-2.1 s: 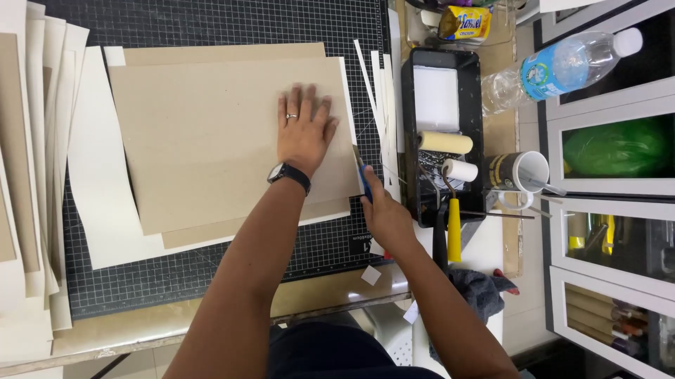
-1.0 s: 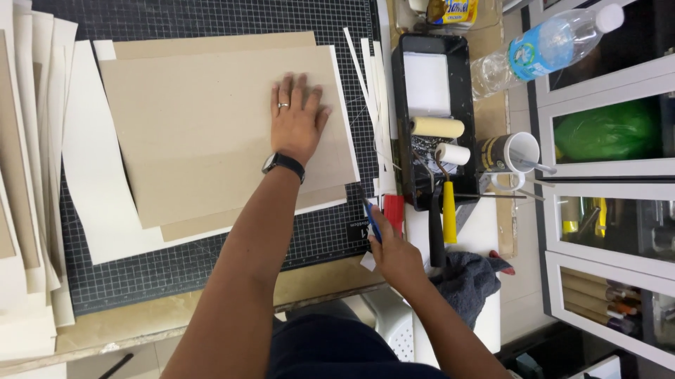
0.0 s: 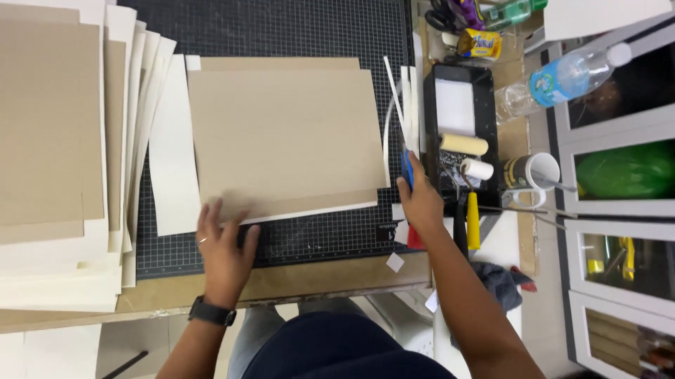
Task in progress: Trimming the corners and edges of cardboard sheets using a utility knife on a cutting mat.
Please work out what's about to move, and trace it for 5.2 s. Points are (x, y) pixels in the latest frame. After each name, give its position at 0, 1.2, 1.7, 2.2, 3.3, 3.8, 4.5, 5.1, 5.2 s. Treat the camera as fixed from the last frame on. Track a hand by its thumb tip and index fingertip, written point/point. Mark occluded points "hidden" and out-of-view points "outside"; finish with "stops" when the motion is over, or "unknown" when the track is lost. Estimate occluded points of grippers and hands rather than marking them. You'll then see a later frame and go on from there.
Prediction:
blue utility knife: (407, 166) (394, 203) (413, 202) (382, 193) (267, 232) (269, 226) (283, 234) stops
notched brown cardboard sheet: (286, 137) (286, 137) (286, 137) (282, 135) (292, 113) stops
wide white paper offcut: (172, 149) (172, 149) (172, 149) (167, 153) (206, 137) stops
left hand: (255, 228)/(247, 213) (363, 194)/(367, 178) (348, 203)/(351, 187) (260, 233)/(241, 214) (249, 186)/(253, 164) (251, 185)/(255, 163) (262, 193)/(270, 174) stops
right hand: (401, 180)/(412, 152) (395, 220)/(397, 192) (408, 217)/(414, 189) (374, 207)/(391, 182) (268, 246)/(266, 212) (276, 254)/(270, 220) (285, 254)/(285, 220) stops

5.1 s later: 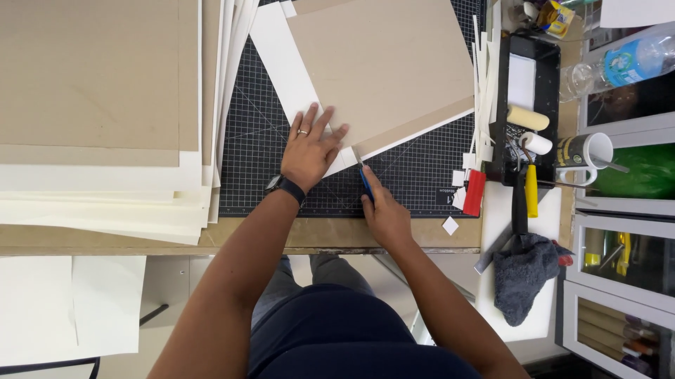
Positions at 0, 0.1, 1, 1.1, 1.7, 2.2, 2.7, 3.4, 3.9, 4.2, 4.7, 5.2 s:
blue utility knife: (365, 181) (365, 182) (372, 182) (374, 186) (427, 162) (432, 131) (454, 99) (445, 181) (438, 183) (435, 182) (434, 186) (450, 196)
wide white paper offcut: (289, 80) (289, 80) (289, 80) (289, 80) (310, 127) (249, 111) stops
small white paper square: (288, 9) (288, 9) hidden hidden (291, 5) hidden hidden (299, 136) stops
small white paper square: (348, 155) (348, 155) (348, 155) (348, 155) (347, 154) (351, 158) (428, 153) (433, 155) (435, 156) (435, 156) (435, 156) (446, 159)
left hand: (341, 145)/(348, 129) (342, 145)/(348, 128) (346, 145)/(348, 127) (346, 144)/(347, 127) (335, 63)/(333, 34) (338, 26)/outside (314, 103)/(293, 75) (417, 158)/(417, 145) stops
right hand: (365, 197)/(366, 166) (365, 198)/(366, 166) (378, 209)/(372, 179) (380, 214)/(374, 183) (413, 162)/(420, 155) (422, 130)/(423, 126) (441, 100)/(447, 102) (437, 193)/(448, 169) (430, 193)/(439, 167) (431, 194)/(438, 170) (433, 201)/(436, 174) (444, 210)/(456, 183)

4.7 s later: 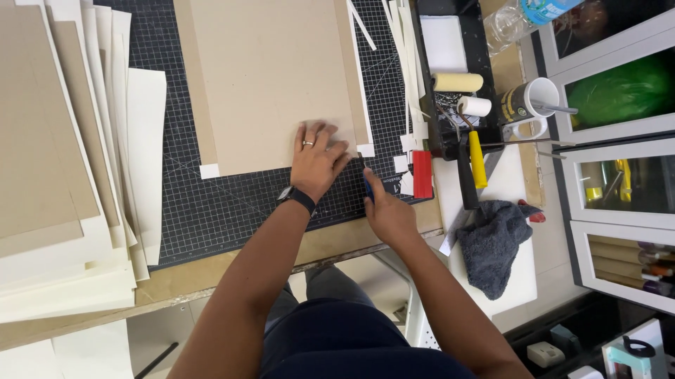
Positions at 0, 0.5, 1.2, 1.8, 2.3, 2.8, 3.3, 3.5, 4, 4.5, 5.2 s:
blue utility knife: (367, 184) (385, 192) (380, 61) (381, 4) (358, 11) (354, 13) (353, 16) (354, 24) (359, 47) (362, 70) (371, 123)
thin white paper strip: (362, 23) (362, 23) outside outside (379, 1) stops
left hand: (351, 154)/(345, 145) (350, 156)/(345, 143) (333, 101)/(328, 84) (341, 80)/(335, 61) (343, 55)/(338, 35) stops
right hand: (368, 201)/(367, 171) (381, 208)/(388, 177) (373, 71)/(379, 41) (369, 23)/outside (357, 26)/outside (354, 27)/outside (356, 34)/(356, 9) (358, 42)/(357, 19) (361, 65)/(361, 41) (364, 87)/(366, 64) (372, 140)/(374, 119)

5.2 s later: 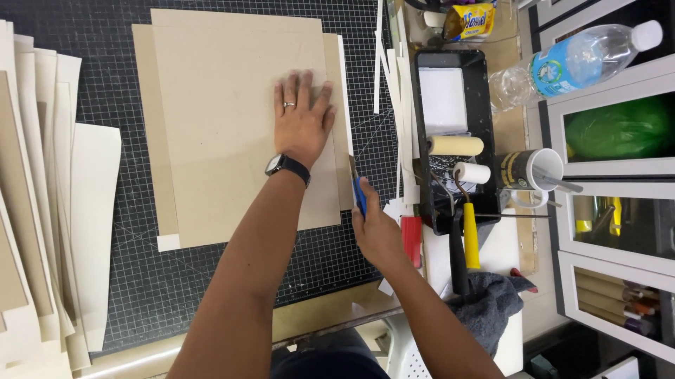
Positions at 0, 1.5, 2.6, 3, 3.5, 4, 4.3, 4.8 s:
blue utility knife: (359, 193) (364, 247) (365, 255) (282, 287) (273, 289) (269, 270) (272, 271) (277, 291)
notched brown cardboard sheet: (246, 126) (246, 126) (253, 143) (272, 140) stops
small white paper square: (169, 242) (169, 242) (211, 245) (252, 243) stops
left hand: (334, 108)/(329, 85) (345, 190)/(344, 166) (271, 263)/(261, 242) (247, 226)/(254, 206) stops
right hand: (358, 214)/(363, 188) (364, 266)/(368, 240) (358, 267)/(373, 233) (276, 304)/(279, 266) (268, 303)/(269, 267) (273, 295)/(273, 260) (278, 298)/(277, 263) (280, 315)/(279, 281)

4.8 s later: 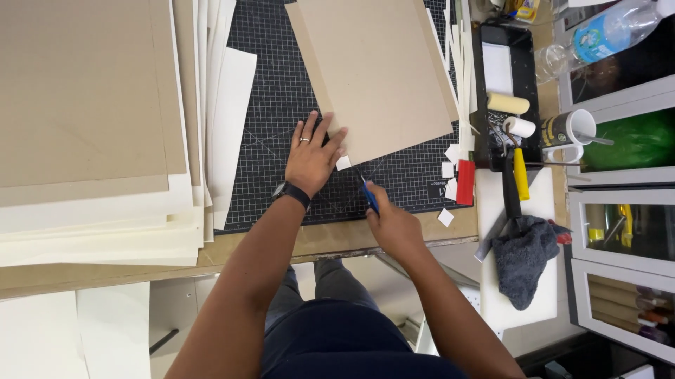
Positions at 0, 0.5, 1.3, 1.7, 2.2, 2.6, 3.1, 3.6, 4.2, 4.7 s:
blue utility knife: (368, 194) (413, 210) (444, 102) (447, 111) (441, 134) (349, 149) (330, 157) (330, 159) (327, 160) (324, 158)
notched brown cardboard sheet: (373, 69) (376, 69) (375, 66) (377, 63) outside outside outside outside stops
brown cardboard sheet with white paper backing: (86, 89) (86, 89) (86, 89) (86, 89) (86, 89) (86, 89) (86, 89) (86, 89) (86, 89) outside
small white paper square: (343, 163) (394, 182) (408, 180) stops
left hand: (342, 149)/(346, 131) (325, 135)/(331, 118) (363, 114)/(327, 108) (353, 94)/(338, 91) (124, 18)/outside unknown
right hand: (370, 213)/(369, 188) (412, 227)/(414, 199) (441, 119)/(452, 94) (442, 128)/(453, 101) (433, 135)/(447, 112) (343, 151)/(362, 130) (326, 154)/(338, 139) (327, 154)/(343, 140) (322, 156)/(336, 141) (318, 154)/(321, 153)

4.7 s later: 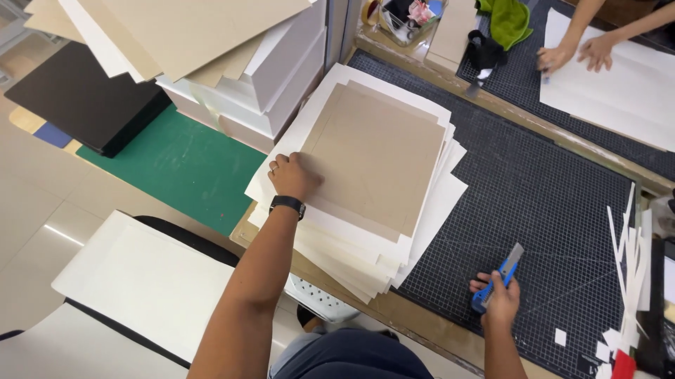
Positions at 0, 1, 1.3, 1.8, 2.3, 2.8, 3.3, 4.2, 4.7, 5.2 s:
blue utility knife: (499, 277) (457, 228) (494, 256) (578, 310) (562, 342) (601, 338) (581, 325) (575, 316) (575, 349) (597, 353)
brown cardboard sheet with white paper backing: (369, 160) (389, 160) (428, 183) (502, 223) (520, 212) stops
left hand: (319, 180)/(297, 160) (335, 164)/(329, 163) (389, 182)/(386, 170) (457, 218)/(448, 209) (471, 205)/(460, 189) (524, 268)/(530, 254) (556, 295)/(560, 286) (559, 295)/(557, 283) (558, 295)/(556, 284) (488, 273)/(488, 247)
right hand: (497, 272)/(496, 271) (450, 223)/(455, 228) (487, 249)/(493, 254) (572, 303)/(574, 309) (556, 353)/(568, 338) (589, 345)/(605, 332) (575, 335)/(585, 318) (574, 332)/(579, 314) (574, 367)/(575, 347) (591, 365)/(597, 345)

